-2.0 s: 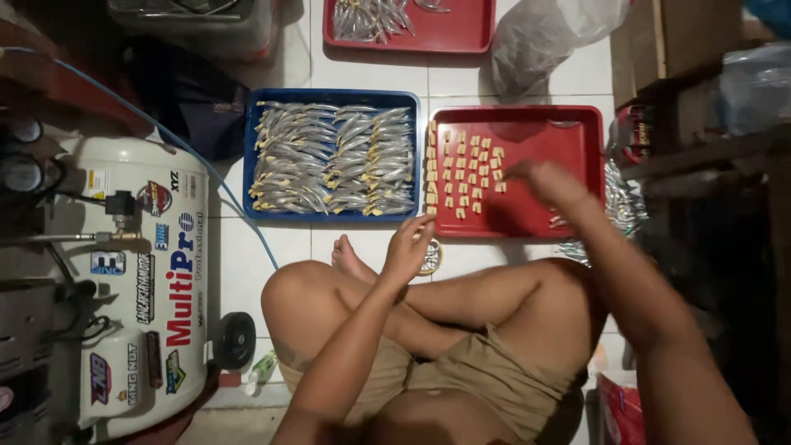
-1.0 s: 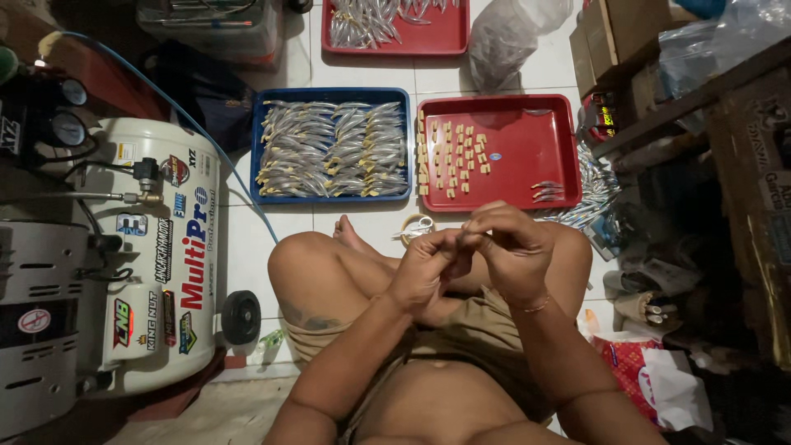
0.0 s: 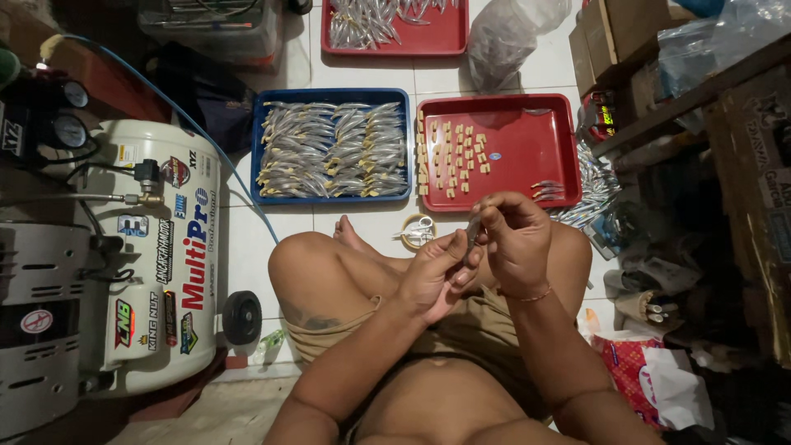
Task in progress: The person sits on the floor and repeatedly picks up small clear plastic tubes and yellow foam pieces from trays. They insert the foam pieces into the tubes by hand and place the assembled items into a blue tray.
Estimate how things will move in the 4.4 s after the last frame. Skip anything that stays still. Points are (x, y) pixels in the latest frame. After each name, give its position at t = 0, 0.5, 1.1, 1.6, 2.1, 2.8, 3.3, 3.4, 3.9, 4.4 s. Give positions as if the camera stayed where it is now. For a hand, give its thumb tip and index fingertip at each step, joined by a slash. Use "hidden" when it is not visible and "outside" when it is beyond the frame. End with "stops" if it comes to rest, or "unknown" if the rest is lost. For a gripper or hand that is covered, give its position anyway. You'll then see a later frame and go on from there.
clear plastic lure body: (472, 232) (460, 216) (428, 203) (411, 192) (414, 203) (450, 230) (454, 249) stops
small yellow piece: (484, 168) (484, 168) (484, 168) (484, 168) (485, 166) (482, 201) (462, 222) (461, 222) stops
left hand: (464, 228)/(475, 249) (452, 217)/(461, 221) (423, 212)/(426, 200) (407, 206)/(411, 198) (410, 208)/(416, 201) (441, 222)/(456, 217) (449, 232)/(461, 234) stops
right hand: (482, 208)/(487, 206) (494, 189)/(489, 194) (515, 132)/(519, 128) (490, 169)/(495, 160) (493, 165)/(488, 156) (486, 204)/(490, 184) (467, 213)/(470, 202) (466, 215)/(469, 203) (461, 216)/(464, 205) (454, 217)/(458, 201)

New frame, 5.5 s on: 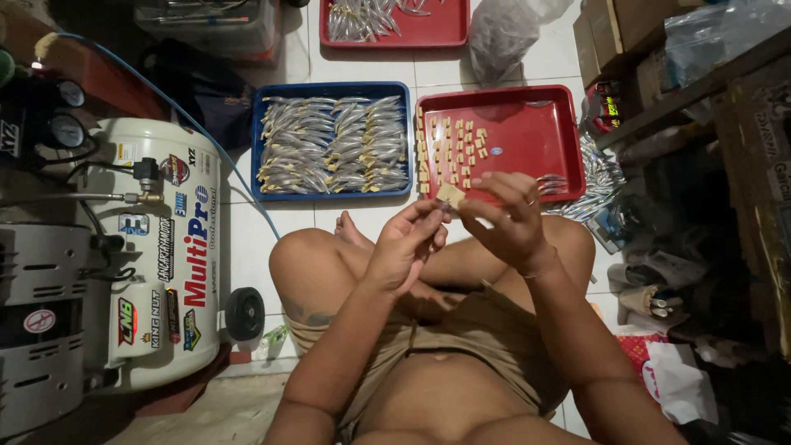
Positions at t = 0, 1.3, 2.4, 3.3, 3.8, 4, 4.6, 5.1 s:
clear plastic lure body: (439, 213) (445, 222) (437, 218) (446, 219) (451, 220) (451, 218) (442, 236) (442, 237)
small yellow piece: (450, 195) (464, 201) (455, 198) (457, 199) (462, 199) (462, 198) (460, 205) (460, 210)
left hand: (438, 215)/(443, 206) (456, 226)/(456, 216) (451, 215)/(446, 202) (449, 224)/(450, 212) (450, 221)/(452, 211) (448, 220)/(452, 212) (438, 216)/(456, 222) (441, 220)/(461, 225)
right hand: (459, 206)/(462, 203) (462, 207)/(465, 209) (456, 205)/(460, 204) (455, 216)/(456, 196) (471, 188)/(462, 183) (452, 211)/(452, 194) (468, 191)/(457, 197) (463, 203)/(460, 201)

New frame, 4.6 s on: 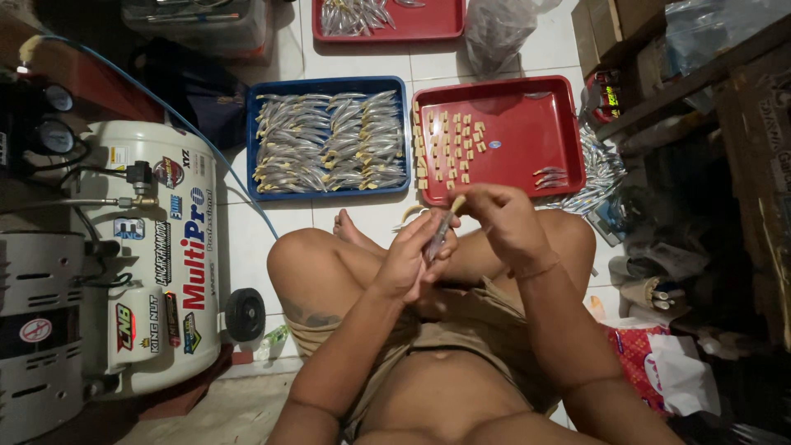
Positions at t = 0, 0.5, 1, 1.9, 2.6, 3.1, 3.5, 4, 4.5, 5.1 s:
clear plastic lure body: (439, 236) (440, 237) (442, 224) (550, 168) (547, 166) stops
clear plastic lure body: (536, 94) (536, 94) (536, 94) (536, 94) (521, 102) (432, 185) (435, 238) (447, 237) (445, 242) (446, 232)
small yellow piece: (457, 204) (457, 208) (448, 197) (537, 169) (534, 166) stops
left hand: (435, 215)/(454, 220) (438, 219)/(459, 223) (436, 205)/(453, 207) (407, 190)/(405, 184) (410, 186)/(410, 182) (443, 206)/(451, 199) (448, 228)/(461, 222) stops
right hand: (465, 189)/(454, 195) (460, 201)/(457, 199) (436, 226)/(431, 237) (559, 162)/(564, 163) (519, 126)/(525, 123) (445, 202)/(448, 190) (453, 227)/(460, 221) (469, 214)/(470, 210) (462, 211)/(466, 206) (460, 221)/(468, 212)

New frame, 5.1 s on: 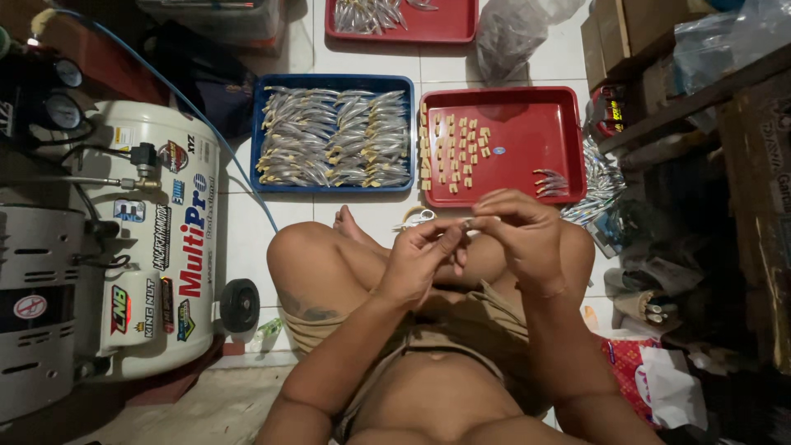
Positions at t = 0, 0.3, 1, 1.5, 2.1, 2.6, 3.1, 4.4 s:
clear plastic lure body: (462, 226) (466, 226) (440, 213) (406, 193) (403, 200) (433, 223) (458, 247) (449, 227)
small yellow piece: (468, 182) (468, 182) (468, 182) (468, 182) (469, 183) (473, 178) (468, 214) (465, 210)
left hand: (460, 227)/(468, 222) (457, 227)/(466, 215) (443, 220)/(443, 200) (403, 199)/(404, 182) (399, 201)/(403, 187) (426, 211)/(439, 208) (450, 232)/(466, 234) (449, 224)/(454, 213)
right hand: (468, 220)/(476, 212) (478, 211)/(483, 204) (459, 204)/(459, 194) (477, 154)/(480, 151) (474, 180)/(474, 177) (472, 175)/(479, 163) (470, 212)/(472, 199) (481, 210)/(486, 182)

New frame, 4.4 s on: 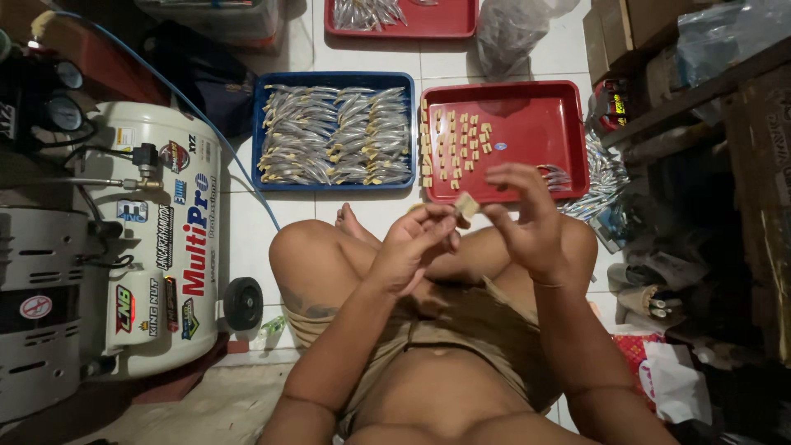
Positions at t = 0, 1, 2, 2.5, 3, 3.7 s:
left hand: (450, 220)/(455, 208) (471, 237)/(466, 225) (462, 222)/(450, 212) (458, 220)/(451, 208) (459, 223)/(453, 212) (466, 226)/(460, 213)
right hand: (481, 205)/(487, 177) (466, 198)/(461, 193) (490, 189)/(492, 190) (463, 207)/(467, 202) (467, 209)/(469, 209) (470, 193)/(467, 202)

